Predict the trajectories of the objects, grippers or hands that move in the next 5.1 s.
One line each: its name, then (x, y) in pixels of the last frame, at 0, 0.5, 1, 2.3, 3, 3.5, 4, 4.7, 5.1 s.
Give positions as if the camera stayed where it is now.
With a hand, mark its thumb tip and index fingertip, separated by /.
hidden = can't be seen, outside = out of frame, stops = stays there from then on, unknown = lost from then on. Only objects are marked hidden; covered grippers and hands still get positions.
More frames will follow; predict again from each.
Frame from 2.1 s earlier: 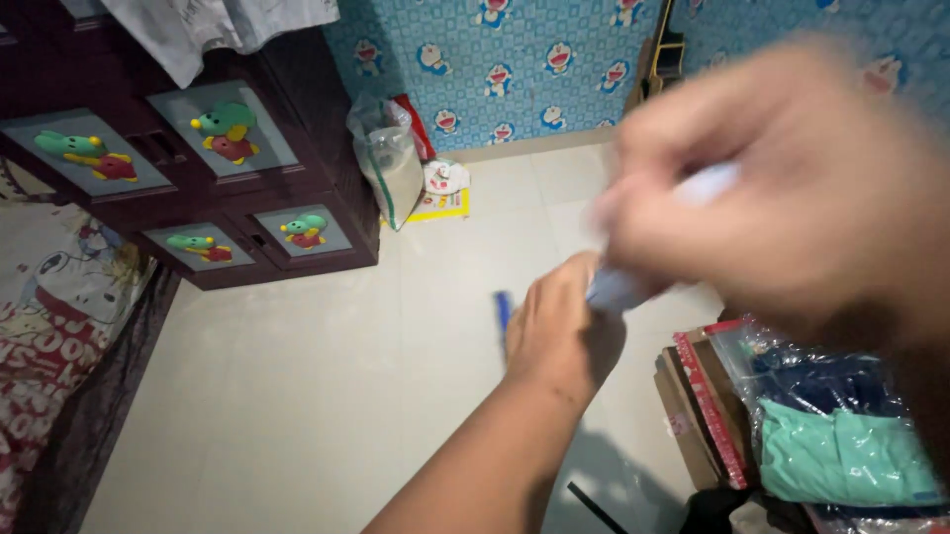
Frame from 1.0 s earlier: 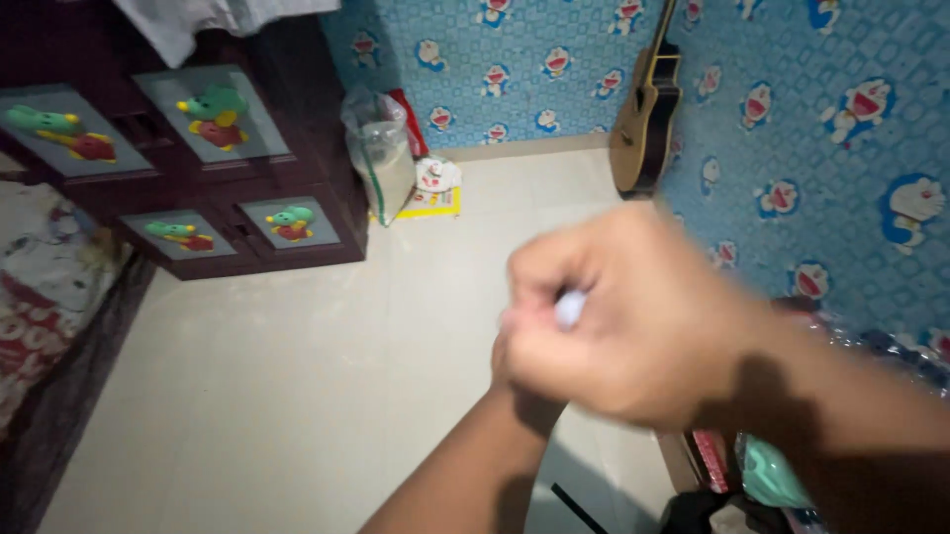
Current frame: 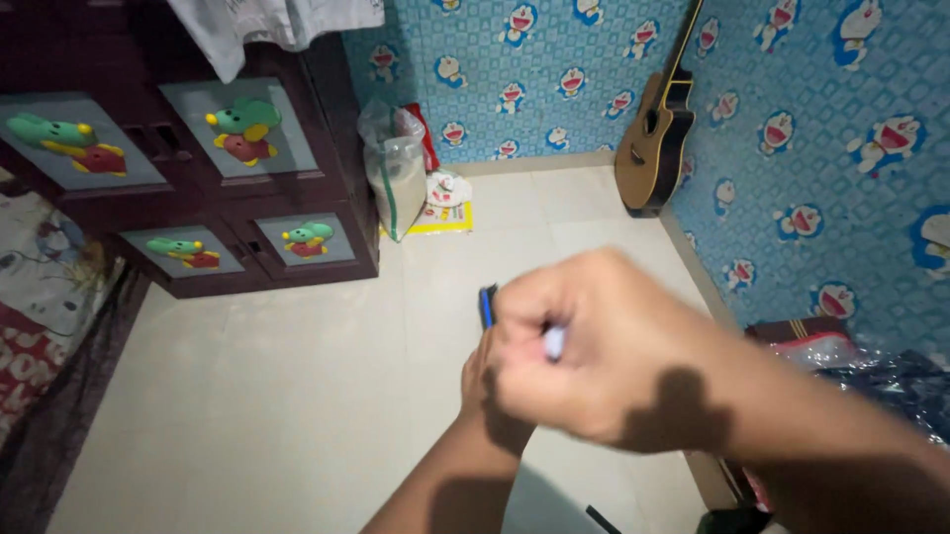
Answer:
blue broom with black bristles: (512, 344) (368, 443) (546, 318) (624, 259) (603, 303) (486, 412) (711, 370) (618, 465) (759, 333)
left hand: (565, 331)/(552, 319) (438, 401)/(431, 414) (589, 310)/(581, 311) (627, 269)/(627, 267) (623, 295)/(617, 293) (518, 407)/(523, 396) (725, 345)/(731, 333) (646, 463)/(644, 446) (730, 324)/(727, 317)
right hand: (508, 375)/(549, 385) (477, 401)/(504, 426) (560, 327)/(599, 345) (660, 205)/(689, 223) (645, 278)/(677, 296) (569, 395)/(595, 423) (923, 274)/outside (783, 487)/(799, 504) (907, 232)/outside

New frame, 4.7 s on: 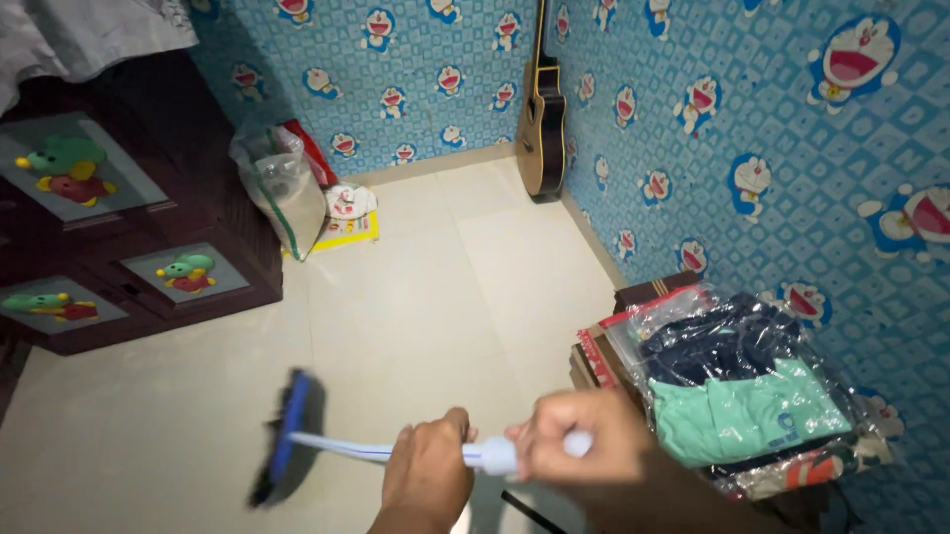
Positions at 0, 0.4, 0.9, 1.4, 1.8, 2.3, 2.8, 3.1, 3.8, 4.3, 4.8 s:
blue broom with black bristles: (408, 452) (495, 305) (374, 378) (305, 307) (283, 324) (220, 332) (377, 220) (343, 287) (406, 159) (377, 178) (396, 163)
left hand: (468, 448)/(468, 431) (516, 300)/(518, 293) (414, 364)/(420, 355) (378, 282)/(379, 281) (370, 325)/(370, 300) (307, 316)/(308, 318) (423, 209)/(427, 199) (386, 293)/(387, 290) (445, 168)/(437, 168) (412, 180)/(410, 180) (426, 179)/(428, 185)
right hand: (531, 452)/(542, 467) (519, 190)/(572, 230) (349, 337)/(371, 358) (359, 215)/(378, 256) (204, 329)/(241, 346) (212, 285)/(235, 307) (341, 210)/(367, 229) (401, 217)/(418, 235) (373, 129)/(392, 141) (436, 94)/(442, 111) (374, 104)/(399, 121)

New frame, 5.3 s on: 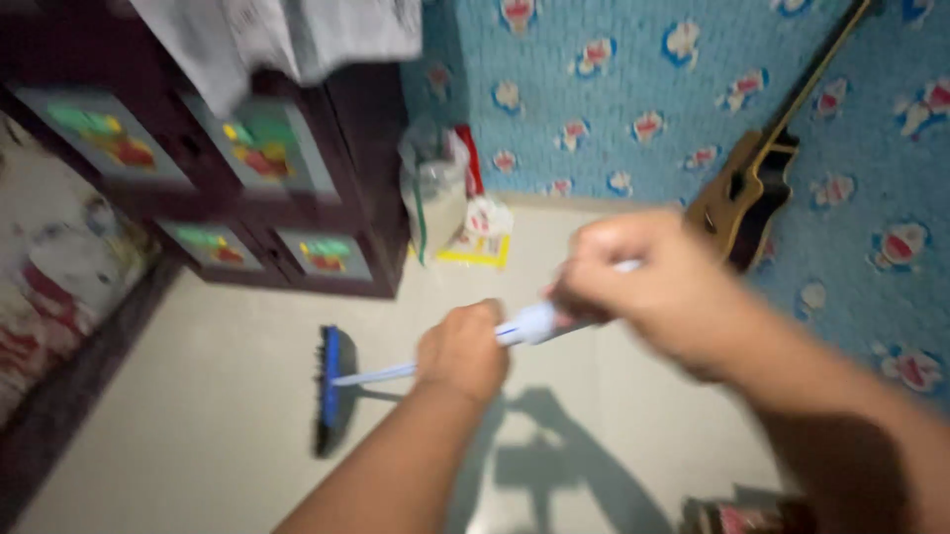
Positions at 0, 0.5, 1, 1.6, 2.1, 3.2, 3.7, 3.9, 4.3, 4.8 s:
blue broom with black bristles: (445, 355) (503, 313) (404, 331) (394, 353) (521, 252) (804, 217) (712, 280) (775, 251) (899, 228) (766, 268)
left hand: (489, 335)/(496, 333) (540, 307)/(539, 299) (458, 322)/(461, 316) (438, 351)/(446, 325) (547, 251)/(553, 251) (790, 229)/(793, 222) (710, 297)/(712, 292) (785, 258)/(786, 254) (893, 267)/(884, 262) (763, 284)/(765, 281)
right hand: (568, 279)/(565, 304) (565, 227)/(574, 254) (497, 251)/(501, 275) (403, 289)/(434, 315) (584, 160)/(618, 192) (886, 156)/(902, 182) (843, 236)/(853, 261) outside outside (934, 230)/(945, 257)

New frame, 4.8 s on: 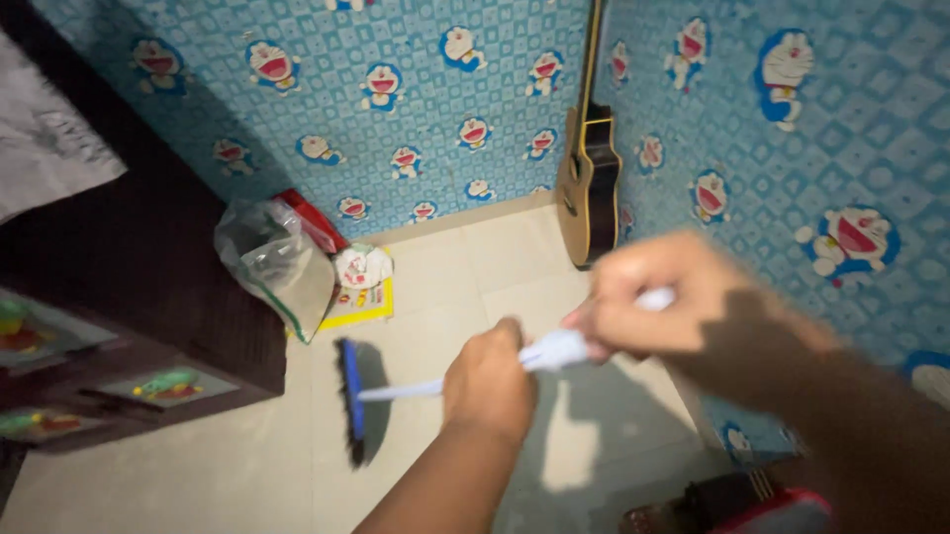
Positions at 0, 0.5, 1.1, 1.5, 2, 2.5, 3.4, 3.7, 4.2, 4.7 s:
blue broom with black bristles: (475, 375) (574, 313) (396, 301) (424, 282) (383, 298) (452, 197) (504, 141) (474, 206) (500, 159) (388, 258)
left hand: (514, 362)/(520, 354) (627, 312)/(621, 328) (450, 289)/(456, 289) (465, 280)/(475, 290) (429, 289)/(434, 290) (485, 201)/(496, 208) (541, 158)/(535, 156) (494, 229)/(499, 218) (534, 177)/(533, 175) (435, 257)/(427, 269)
right hand: (594, 329)/(617, 358) (592, 324)/(639, 346) (481, 225)/(499, 254) (401, 276)/(433, 299) (475, 232)/(490, 252) (426, 182)/(459, 194) (499, 110)/(520, 117) (529, 149)/(552, 163) (484, 133)/(508, 139) (404, 224)/(435, 232)

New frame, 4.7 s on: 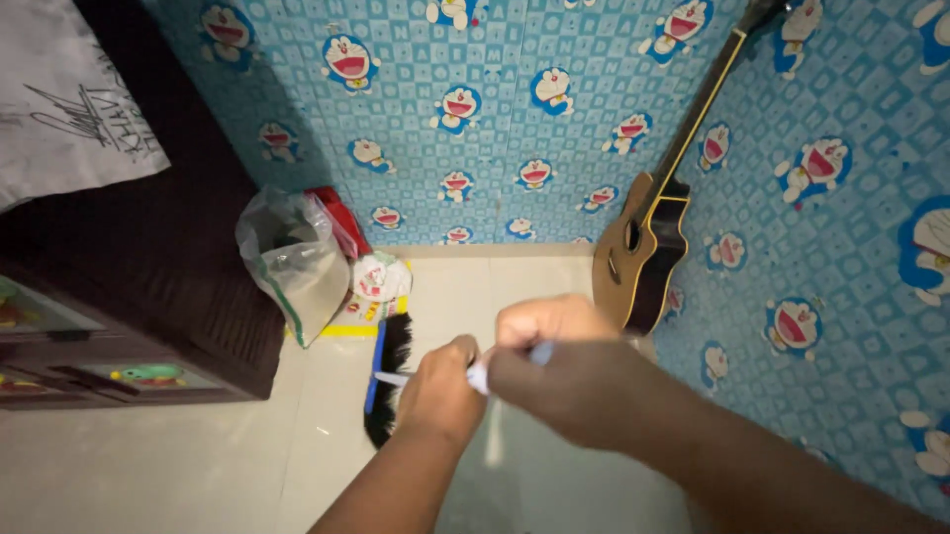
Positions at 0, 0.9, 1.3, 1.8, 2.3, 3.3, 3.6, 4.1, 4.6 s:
blue broom with black bristles: (442, 380) (345, 463) (453, 464) (341, 527) (560, 514) outside outside outside outside
left hand: (489, 364)/(475, 373) (397, 448)/(405, 435) (516, 423)/(518, 402) (396, 487)/(400, 481) (602, 460)/(604, 451) outside outside outside outside
right hand: (487, 376)/(525, 393) (397, 461)/(429, 493) (587, 363)/(614, 430) outside (674, 508)/outside outside outside outside outside

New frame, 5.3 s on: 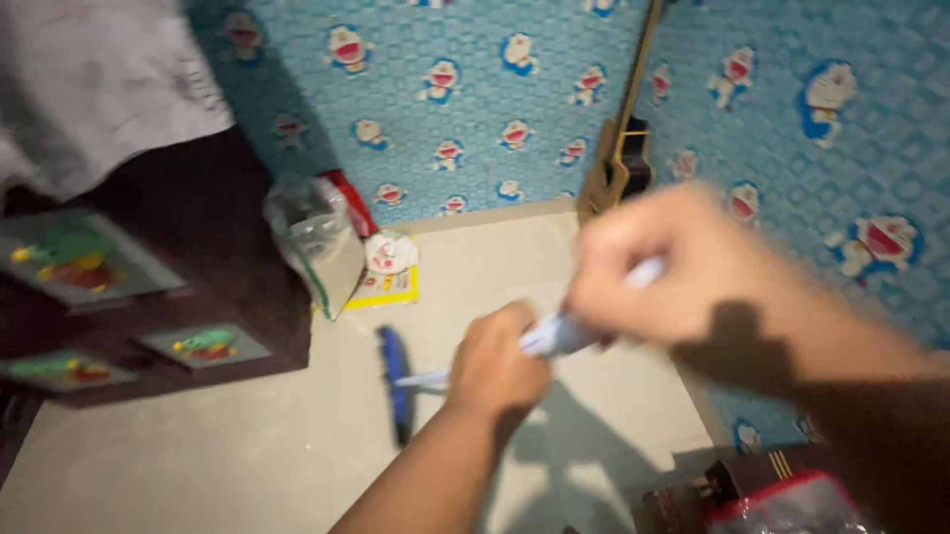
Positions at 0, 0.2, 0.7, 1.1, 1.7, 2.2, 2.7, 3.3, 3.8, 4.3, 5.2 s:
blue broom with black bristles: (497, 359) (463, 358) (266, 525) (263, 486) (219, 508) (341, 395) (107, 529) outside outside outside outside
left hand: (531, 346)/(533, 339) (509, 353)/(516, 327) (348, 478)/(343, 487) (344, 427)/(358, 415) (298, 470)/(299, 458) (399, 367)/(409, 344) (217, 475)/(227, 470) (97, 423)/(110, 406) (12, 516)/(24, 501) (27, 462)/(49, 449) outside
right hand: (573, 308)/(591, 337) (427, 363)/(457, 387) (298, 529)/outside (260, 410)/(289, 435) (251, 505)/(274, 518) (305, 251)/(346, 274) outside outside outside outside outside

